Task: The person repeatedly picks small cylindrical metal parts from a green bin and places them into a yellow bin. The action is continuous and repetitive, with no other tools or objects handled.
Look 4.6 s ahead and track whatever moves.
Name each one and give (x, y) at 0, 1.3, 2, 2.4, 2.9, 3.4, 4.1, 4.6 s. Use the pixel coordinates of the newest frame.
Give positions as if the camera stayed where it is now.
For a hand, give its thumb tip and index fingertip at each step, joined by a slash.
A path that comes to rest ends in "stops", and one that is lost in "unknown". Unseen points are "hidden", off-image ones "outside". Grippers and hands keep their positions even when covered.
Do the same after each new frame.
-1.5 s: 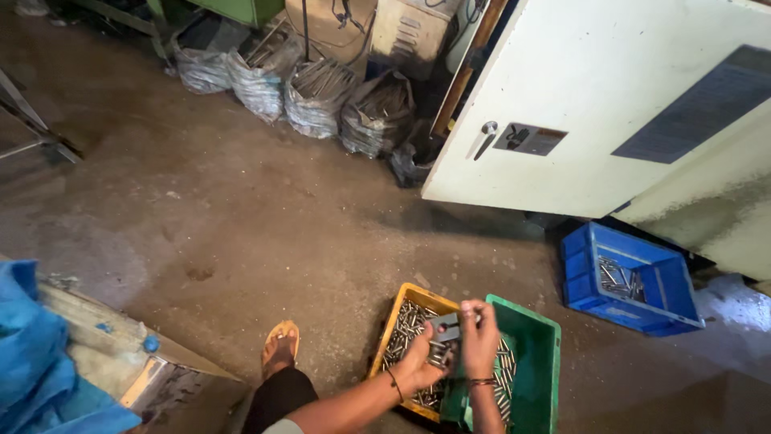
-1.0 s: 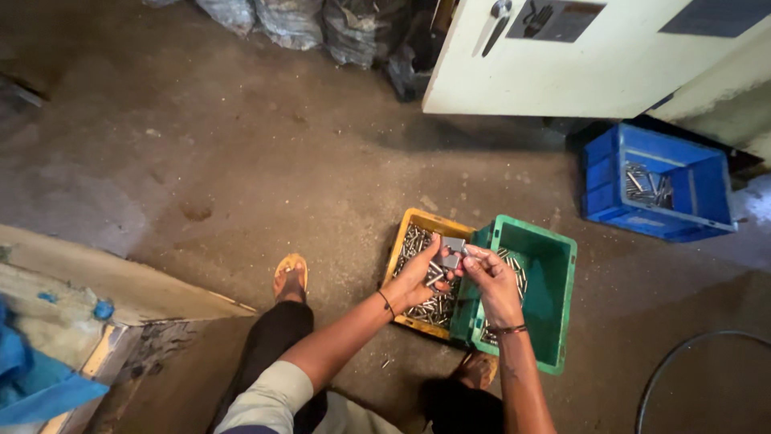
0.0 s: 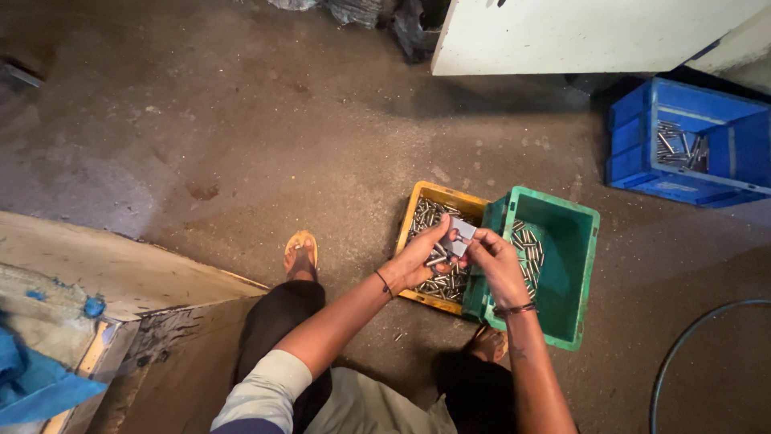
grey slotted metal gauge plate: (459, 235) (443, 222) (445, 228) (449, 235) (446, 233) (439, 225) (444, 234) (442, 231)
left hand: (443, 214)/(452, 237) (423, 211)/(436, 225) (426, 210)/(437, 231) (435, 214)/(447, 237) (432, 212)/(442, 236) (421, 206)/(434, 228) (425, 210)/(435, 235) (424, 212)/(437, 233)
right hand: (469, 241)/(462, 239) (450, 246)/(457, 246) (470, 243)/(468, 233) (462, 244)/(457, 237) (463, 241)/(463, 243) (461, 255)/(453, 247) (468, 239)/(463, 237) (431, 266)/(442, 243)

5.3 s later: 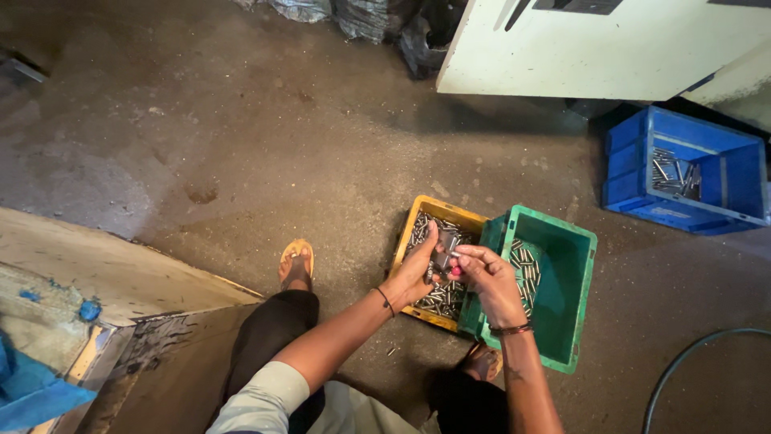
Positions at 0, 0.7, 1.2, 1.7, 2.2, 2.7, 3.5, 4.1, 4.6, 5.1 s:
grey slotted metal gauge plate: (446, 247) (442, 240) (432, 233) (432, 242) (439, 248) (438, 248) (441, 246) (427, 239) stops
left hand: (429, 223)/(439, 250) (425, 219)/(439, 242) (415, 227)/(430, 240) (419, 219)/(433, 243) (430, 224)/(439, 250) (429, 221)/(441, 246) (428, 222)/(442, 247) (412, 217)/(426, 238) stops
right hand: (466, 259)/(459, 250) (470, 249)/(458, 257) (421, 273)/(425, 257) (451, 260)/(447, 251) (449, 261)/(450, 255) (453, 258)/(452, 251) (445, 254)/(445, 249) (428, 265)/(437, 253) (451, 250)/(448, 241) (457, 242)/(449, 240)

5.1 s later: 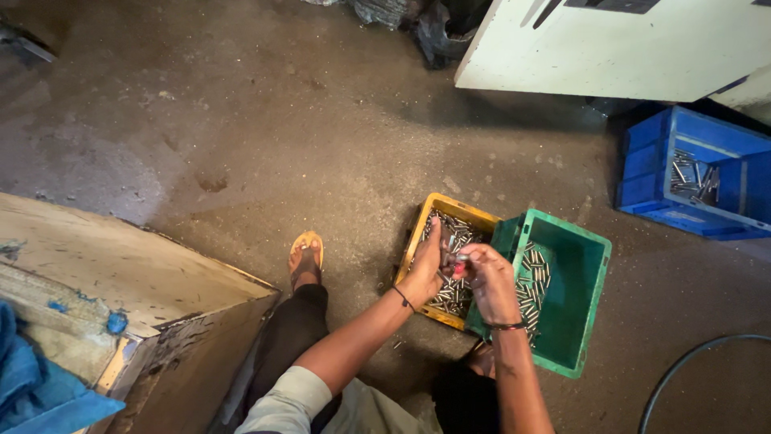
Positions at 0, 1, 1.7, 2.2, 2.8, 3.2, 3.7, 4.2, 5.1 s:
left hand: (431, 220)/(444, 244) (431, 221)/(448, 241) (430, 221)/(456, 235) (433, 221)/(463, 241) (433, 222)/(462, 240) (436, 223)/(466, 239) (438, 221)/(469, 242) (431, 219)/(460, 228) (432, 220)/(463, 239)
right hand: (473, 255)/(464, 252) (462, 255)/(457, 250) (449, 265)/(462, 247) (465, 259)/(460, 250) (488, 251)/(479, 254) (458, 261)/(460, 257) (459, 259)/(455, 250) (464, 261)/(468, 253) (455, 261)/(465, 252)

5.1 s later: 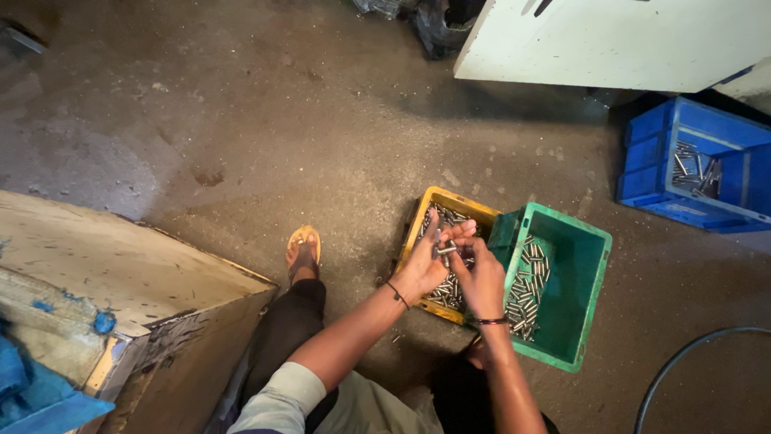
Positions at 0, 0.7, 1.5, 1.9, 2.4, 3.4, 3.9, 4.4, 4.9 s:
left hand: (429, 212)/(461, 231) (428, 212)/(460, 232) (434, 210)/(462, 234) (436, 209)/(463, 229) (431, 206)/(452, 232) (433, 215)/(454, 233) (434, 214)/(458, 237) (427, 214)/(443, 234) (422, 214)/(445, 228)
right hand: (452, 253)/(462, 244) (473, 255)/(476, 244) (462, 256)/(459, 246) (466, 258)/(459, 250) (444, 258)/(455, 245) (459, 254)/(461, 246) (454, 253)/(452, 246) (460, 256)/(461, 243) (468, 260)/(468, 246)

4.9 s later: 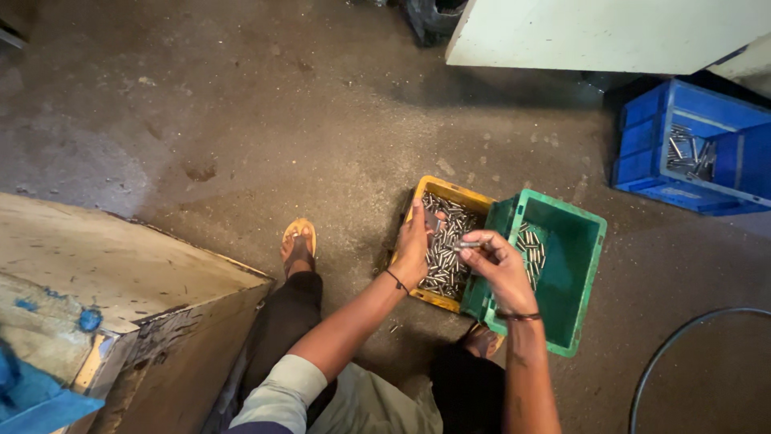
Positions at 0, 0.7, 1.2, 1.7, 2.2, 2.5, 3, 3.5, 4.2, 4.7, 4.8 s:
grey slotted metal gauge plate: (430, 222) (431, 243) (452, 233) (459, 228) (460, 231) (460, 228) (460, 230) (460, 226) (461, 227) (463, 223) (461, 220)
left hand: (417, 205)/(441, 219) (446, 236)/(447, 239) (449, 234)/(453, 233) (459, 228)/(462, 230) (457, 233)/(460, 232) (459, 232)/(462, 231) (457, 230)/(461, 231) (460, 228)/(462, 228) (460, 227)/(464, 228) (457, 222)/(464, 224) (452, 218)/(462, 221)
right hand: (465, 251)/(464, 237) (503, 250)/(521, 229) (489, 257)/(498, 244) (477, 279)/(484, 257) (474, 277)/(480, 257) (481, 270)/(495, 258) (479, 266)/(488, 254) (475, 299)/(480, 262) (469, 294)/(464, 267) (474, 269)/(476, 255) (475, 270)/(476, 256)

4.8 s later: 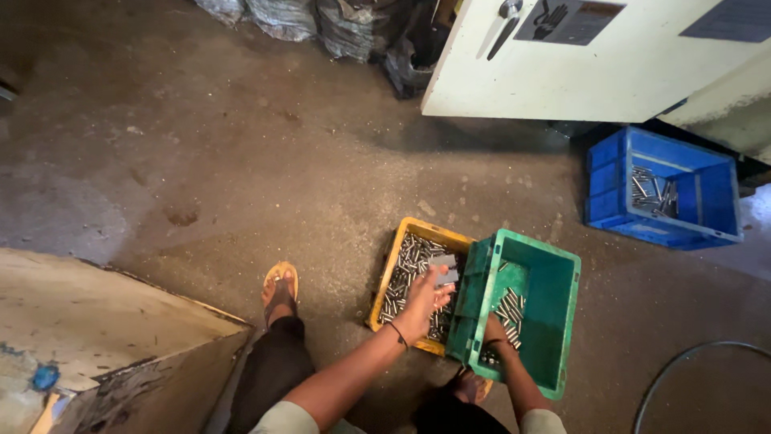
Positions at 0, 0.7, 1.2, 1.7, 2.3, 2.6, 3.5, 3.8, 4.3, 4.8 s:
grey slotted metal gauge plate: (443, 269) (437, 266) (439, 272) (471, 253) (444, 254) (435, 265) (431, 274) (435, 272) (436, 277) (430, 269)
handful of steel pins: hidden (530, 332) (526, 334) (503, 281) (459, 291) (431, 297) (425, 296) (422, 299) (419, 303) (416, 297)
left hand: (434, 267)/(445, 270) (424, 265)/(438, 269) (426, 270)/(440, 273) (453, 256)/(473, 257) (440, 258)/(450, 264) (425, 264)/(439, 273) (419, 261)/(432, 271) (414, 262)/(429, 276) (418, 262)/(432, 280) (411, 257)/(425, 274)
right hand: (461, 318)/(462, 304) (551, 321)/(543, 317) (547, 324)/(539, 318) (542, 274)/(518, 273) (434, 284)/(439, 280) (429, 308)/(431, 289) (450, 283)/(449, 277) (466, 285)/(461, 277) (457, 285)/(452, 278) (465, 275)/(454, 276)

